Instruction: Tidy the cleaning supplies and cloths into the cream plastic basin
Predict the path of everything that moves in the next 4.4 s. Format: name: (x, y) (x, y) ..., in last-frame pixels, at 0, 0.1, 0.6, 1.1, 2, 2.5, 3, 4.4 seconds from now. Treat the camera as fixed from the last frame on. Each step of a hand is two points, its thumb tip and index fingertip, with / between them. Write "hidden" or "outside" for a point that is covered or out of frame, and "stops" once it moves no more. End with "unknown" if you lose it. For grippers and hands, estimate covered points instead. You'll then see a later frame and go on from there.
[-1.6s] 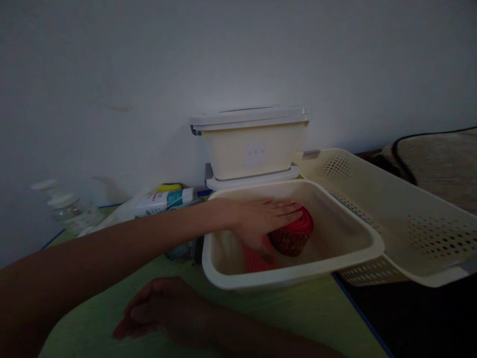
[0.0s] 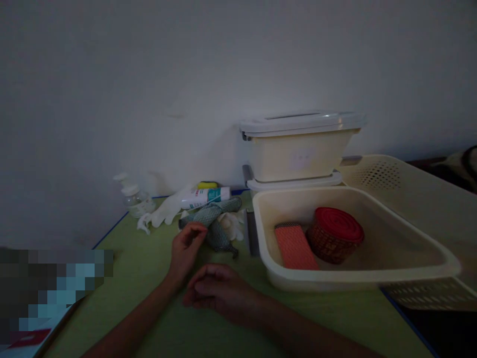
white lid with gray handle: (302, 119) (302, 119) (302, 119) (302, 119) (295, 116) (293, 122) hidden (325, 209)
left hand: (204, 231)/(205, 232) (208, 235)/(210, 237) (208, 234)/(211, 237) (206, 234)/(209, 238) (261, 120)/(235, 115) unknown
right hand: (195, 287)/(194, 285) (194, 284)/(193, 283) (192, 280)/(192, 281) (172, 328)/(169, 328) (364, 98)/(360, 88) (353, 109)/(346, 109) unknown

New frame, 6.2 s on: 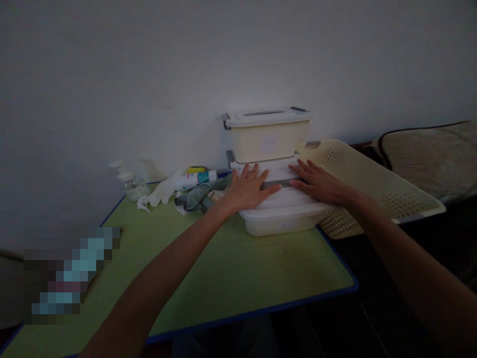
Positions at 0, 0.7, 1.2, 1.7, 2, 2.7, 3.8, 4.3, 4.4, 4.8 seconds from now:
left hand: (282, 187)/(270, 172) (272, 183)/(266, 173) (253, 184)/(264, 171) (242, 192)/(222, 175) (246, 197)/(220, 175) (245, 200)/(220, 167) (243, 201)/(226, 162) (245, 200)/(232, 164) (248, 199)/(238, 162) (255, 174)/(239, 147)
right hand: (289, 184)/(286, 168) (294, 178)/(288, 170) (300, 175)/(291, 166) (327, 184)/(325, 170) (325, 184)/(329, 168) (325, 185)/(325, 171) (323, 184)/(318, 172) (324, 186)/(321, 180) (323, 186)/(323, 178) (291, 159)/(296, 148)

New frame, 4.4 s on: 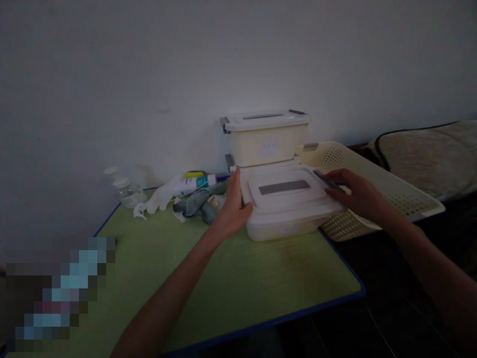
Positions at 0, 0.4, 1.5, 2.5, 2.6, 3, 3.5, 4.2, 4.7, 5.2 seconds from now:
cream plastic storage box: (286, 228) (286, 228) (286, 228) (286, 228) (286, 228) (286, 228) (288, 229) (290, 225) (294, 161) (273, 153)
white lid with gray handle: (285, 188) (287, 198) (287, 198) (287, 198) (287, 198) (287, 198) (293, 215) (298, 210) (302, 127) (276, 128)
cream plastic storage box: (268, 146) (268, 146) (267, 138) (302, 164) (304, 173) (304, 184) (306, 187) (310, 175) (326, 46) (280, 83)
white lid with gray handle: (266, 118) (266, 118) (266, 112) (301, 119) (302, 127) (301, 137) (304, 139) (314, 124) outside (282, 31)
left hand: (249, 203)/(238, 166) (255, 178)/(238, 151) (251, 173)/(232, 145) (264, 223)/(245, 178) (265, 228)/(246, 184) (267, 234)/(246, 194) (267, 237)/(229, 200) (269, 235)/(251, 205) (269, 174)/(247, 138) (258, 166)/(240, 139)
right hand: (325, 188)/(325, 180) (291, 161)/(296, 150) (283, 157)/(289, 147) (327, 189)/(339, 165) (327, 194)/(340, 171) (325, 202)/(338, 181) (332, 208)/(351, 181) (314, 217)/(321, 202) (320, 151)/(330, 131) (293, 146)/(300, 131)

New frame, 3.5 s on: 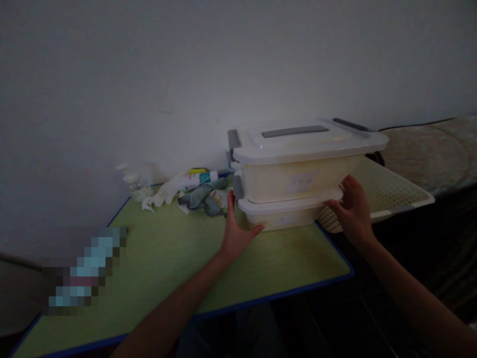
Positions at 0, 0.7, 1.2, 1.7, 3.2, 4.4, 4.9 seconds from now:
cream plastic storage box: (283, 217) (286, 215) (287, 154) (270, 148) (265, 143) stops
white lid with gray handle: (287, 204) (292, 199) (293, 123) (272, 125) (266, 124) (263, 119) (263, 119)
cream plastic storage box: (300, 179) (304, 168) (313, 50) (276, 83) (270, 87) stops
white lid with gray handle: (297, 134) (307, 120) outside (277, 36) (270, 49) (268, 57) (270, 56)
left hand: (263, 224)/(229, 190) (265, 222)/(249, 196) (264, 166)/(245, 134) (255, 160)/(240, 135) (250, 156)/(233, 133) (244, 112)/(222, 93) (249, 118)/(242, 108)
right hand: (323, 197)/(340, 173) (307, 206)/(315, 193) (310, 144)/(320, 127) (288, 141)/(296, 128) (278, 135)/(289, 128) unknown

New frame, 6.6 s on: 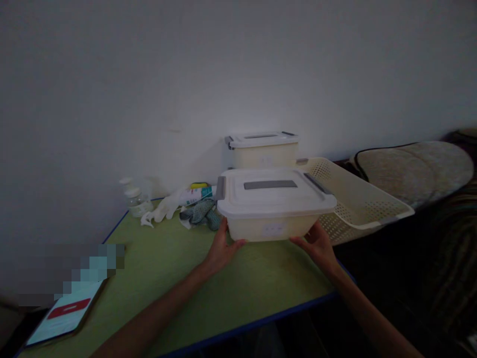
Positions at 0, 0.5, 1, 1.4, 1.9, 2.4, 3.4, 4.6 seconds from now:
cream plastic storage box: (272, 226) (267, 242) (268, 241) (266, 238) stops
white lid with gray handle: (271, 187) (268, 201) (269, 202) (266, 202) stops
right hand: (290, 236)/(298, 215) (284, 241)/(291, 230) (282, 246)/(289, 232) (285, 244)/(293, 226) (314, 191)/(300, 192) (302, 194)/(296, 193) (301, 196)/(293, 189) unknown

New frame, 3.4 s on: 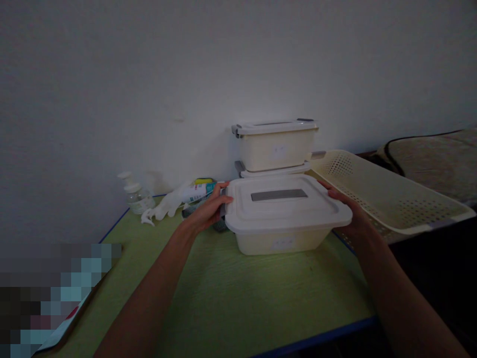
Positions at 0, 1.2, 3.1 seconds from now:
white lid with gray handle: (280, 197) (281, 197) (278, 121)
left hand: (233, 198)/(231, 184) (241, 221)/(247, 203) (263, 133)/(251, 124)

